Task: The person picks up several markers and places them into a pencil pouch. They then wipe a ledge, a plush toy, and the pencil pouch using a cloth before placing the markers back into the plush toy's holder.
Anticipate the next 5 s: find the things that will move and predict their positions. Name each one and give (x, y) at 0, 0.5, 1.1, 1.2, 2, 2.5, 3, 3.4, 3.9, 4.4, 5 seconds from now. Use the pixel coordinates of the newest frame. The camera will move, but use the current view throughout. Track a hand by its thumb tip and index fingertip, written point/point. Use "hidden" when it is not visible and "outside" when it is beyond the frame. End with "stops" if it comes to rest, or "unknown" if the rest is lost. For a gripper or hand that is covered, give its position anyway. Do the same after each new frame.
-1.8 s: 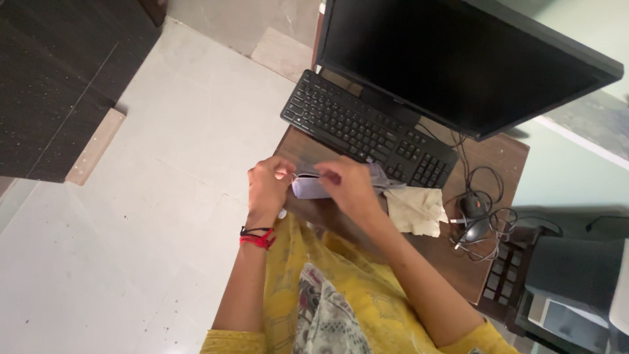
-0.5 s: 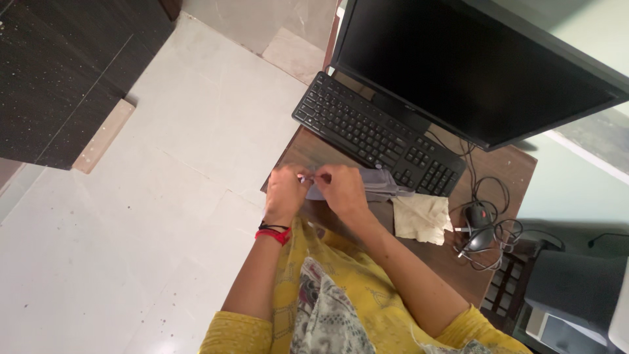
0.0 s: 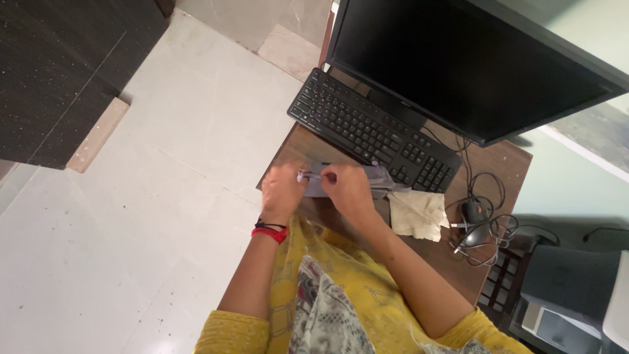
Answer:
left hand: (305, 179)/(305, 166) (317, 174)/(321, 173) (319, 176)/(319, 172) (318, 176)/(318, 171) (330, 182)/(338, 175) (329, 178)/(330, 179) (333, 180)/(331, 179) (333, 181)/(331, 179) (350, 189)/(354, 177) (362, 190)/(365, 182) (356, 186)/(358, 185)
right hand: (325, 178)/(325, 172) (325, 176)/(324, 172) (339, 178)/(341, 175) (342, 178)/(344, 174) (341, 186)/(346, 179) (344, 183)/(344, 178) (350, 184)/(352, 181) (376, 184)/(376, 181) (376, 193)/(389, 189) (369, 193)/(378, 190) (382, 191)/(387, 189)

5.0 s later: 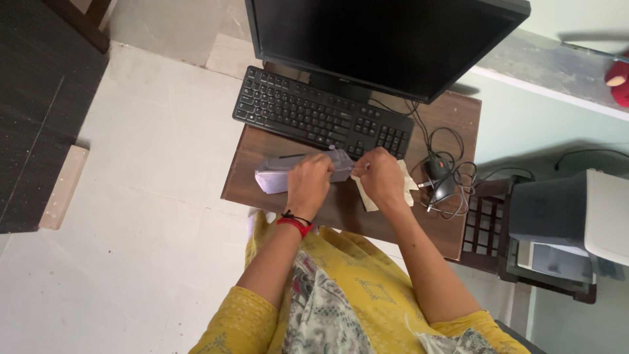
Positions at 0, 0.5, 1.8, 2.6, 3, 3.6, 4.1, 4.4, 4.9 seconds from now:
lavender pencil pouch: (304, 172) (313, 172) (345, 209) (477, 293) outside (527, 325) (400, 261) (358, 244) (348, 235)
cream cloth: (388, 187) (388, 187) (388, 187) (388, 187) (388, 187) (388, 187) (421, 240) (391, 232) (388, 234)
left hand: (328, 171)/(329, 170) (297, 176)/(305, 159) (299, 189)/(323, 180) (423, 224)/(445, 227) (492, 279)/(510, 273) (473, 289)/(485, 273) (378, 235)/(384, 233) (342, 223)/(346, 223) (330, 219)/(338, 215)
right hand: (355, 173)/(360, 170) (350, 182)/(343, 156) (379, 197)/(378, 188) (470, 279)/(472, 276) (531, 318)/(538, 320) (486, 285)/(494, 280) (423, 243)/(421, 241) (403, 244)/(395, 232) (400, 247)/(390, 232)

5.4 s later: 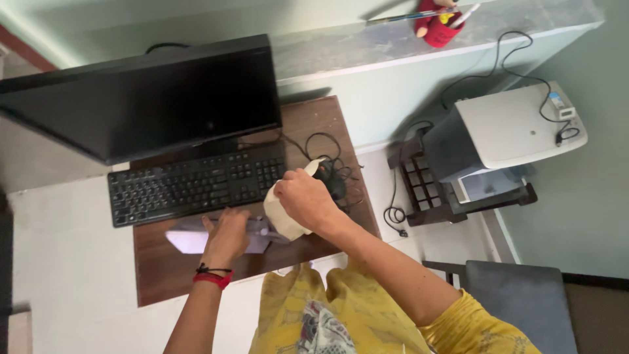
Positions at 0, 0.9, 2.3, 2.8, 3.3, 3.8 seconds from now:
lavender pencil pouch: (220, 237) (170, 241) hidden hidden hidden hidden
cream cloth: (287, 208) (353, 140) outside outside outside outside
left hand: (238, 236)/(248, 218) (328, 151)/(333, 135) outside outside outside outside
right hand: (283, 196)/(279, 195) (351, 151)/(346, 148) outside outside outside outside

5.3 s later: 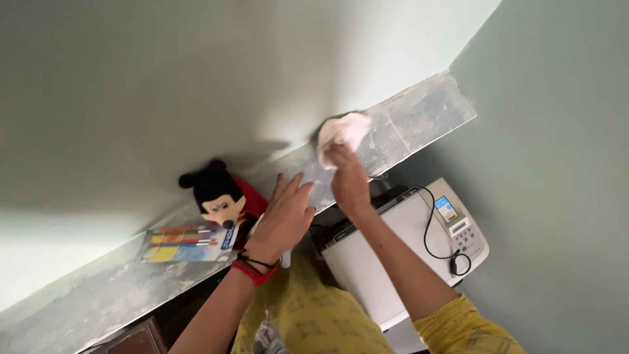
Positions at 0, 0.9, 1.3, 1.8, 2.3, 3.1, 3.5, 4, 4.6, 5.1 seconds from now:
cream cloth: (341, 138) (292, 250) (188, 254) (173, 285) (164, 268) (162, 260) (172, 252) (169, 263) (139, 241) (139, 239)
blue DOMS brush pack: (190, 245) (190, 245) (190, 245) (190, 245) (209, 213) (109, 240) (140, 246) (135, 256) (92, 288) (92, 288)
white marker: (273, 213) (273, 213) (273, 213) (275, 196) (276, 196) (275, 185) (267, 196) (273, 191) (257, 203) (266, 186)
left hand: (311, 209)/(310, 184) (317, 240)/(303, 191) (190, 230)/(195, 198) (168, 247)/(166, 241) (198, 227)/(198, 201) (130, 241)/(135, 236) (145, 249)/(149, 241) (130, 262)/(129, 266) (160, 225)/(150, 214) (153, 238)/(136, 224)
right hand: (342, 169)/(326, 156) (316, 206)/(304, 204) (288, 188)/(287, 178) (269, 200)/(268, 188) (267, 204)/(267, 191) (265, 184)/(262, 177) (249, 197)/(246, 188) (259, 191)/(259, 177) (243, 209)/(238, 194) (244, 201)/(239, 189)

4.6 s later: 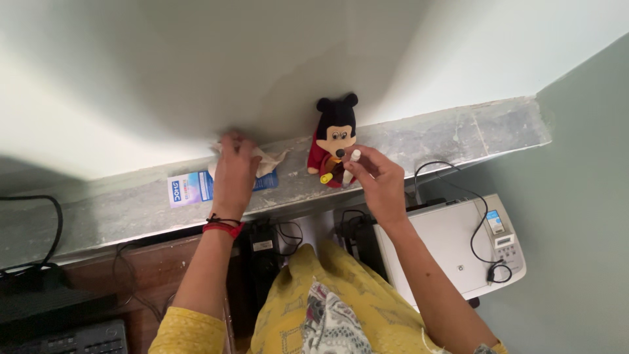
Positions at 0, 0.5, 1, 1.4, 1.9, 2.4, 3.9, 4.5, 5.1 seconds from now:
cream cloth: (249, 165) (250, 163) (219, 185) stops
Mickey Mouse plush pen holder: (335, 142) (335, 142) (335, 142) (335, 142) (335, 142) (335, 142) (335, 142) (327, 158) (300, 153)
white marker: (351, 166) (367, 151) (334, 172) (351, 160) (285, 150) (276, 155) (266, 154) (252, 165) (233, 160)
yellow and black highlighter: (327, 177) (327, 177) (330, 174) (332, 171) (277, 171) (272, 176) (268, 175) (255, 181) (247, 181)
small orange sticky-note pad: (331, 162) (331, 162) (331, 162) (331, 162) (331, 162) (324, 174) (289, 181) (272, 191) (257, 184)
left hand: (258, 159)/(254, 147) (251, 169)/(242, 151) (290, 173)/(293, 161) (353, 192)/(345, 149) (298, 168)/(296, 182) (291, 171)/(295, 168) (294, 169)/(291, 167) (272, 185)/(273, 175) (259, 172)/(257, 162)
right hand: (349, 163)/(348, 150) (356, 156)/(353, 145) (330, 176)/(328, 168) (345, 141)/(336, 143) (343, 173)/(347, 159) (334, 173)/(338, 165) (351, 145)/(356, 134) (312, 139)/(348, 120) (320, 147)/(330, 128)

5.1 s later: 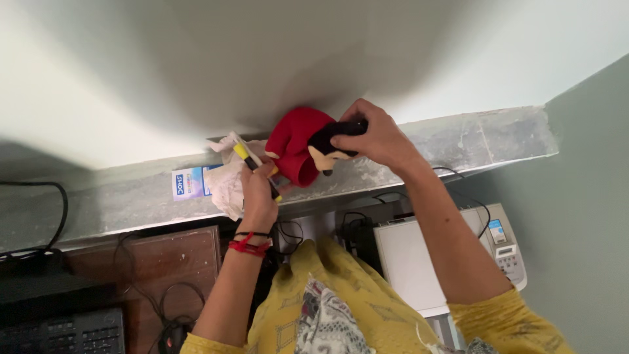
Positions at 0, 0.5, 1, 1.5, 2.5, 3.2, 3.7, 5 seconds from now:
cream cloth: (230, 177) (230, 177) (230, 177) (230, 177) (230, 177) (230, 177) hidden (164, 223)
Mickey Mouse plush pen holder: (313, 145) (315, 146) (331, 145) (349, 147) (308, 169) (253, 208) (187, 227) (111, 264)
white marker: (246, 150) (244, 139) (254, 141) (259, 152) (228, 166) (209, 209) (154, 252) (132, 282)
yellow and black highlighter: (258, 172) (256, 166) (263, 166) (261, 173) (234, 186) (209, 228) (160, 270) (147, 307)
small orange sticky-note pad: (272, 169) (270, 159) (281, 159) (281, 172) (261, 212) hidden hidden (196, 323)
left hand: (269, 164)/(268, 155) (268, 159)/(265, 148) (277, 159)/(275, 149) (276, 174)/(279, 161) (251, 175)/(253, 180) (247, 222)/(229, 211) (188, 243)/(185, 254) (148, 278)/(167, 287)
right hand: (332, 140)/(342, 123) (329, 171)/(330, 110) (339, 173)/(353, 128) (358, 174)/(373, 137) (331, 162)/(326, 130) (284, 159)/(278, 164) (240, 216)/(233, 198) (170, 225)/(173, 211)

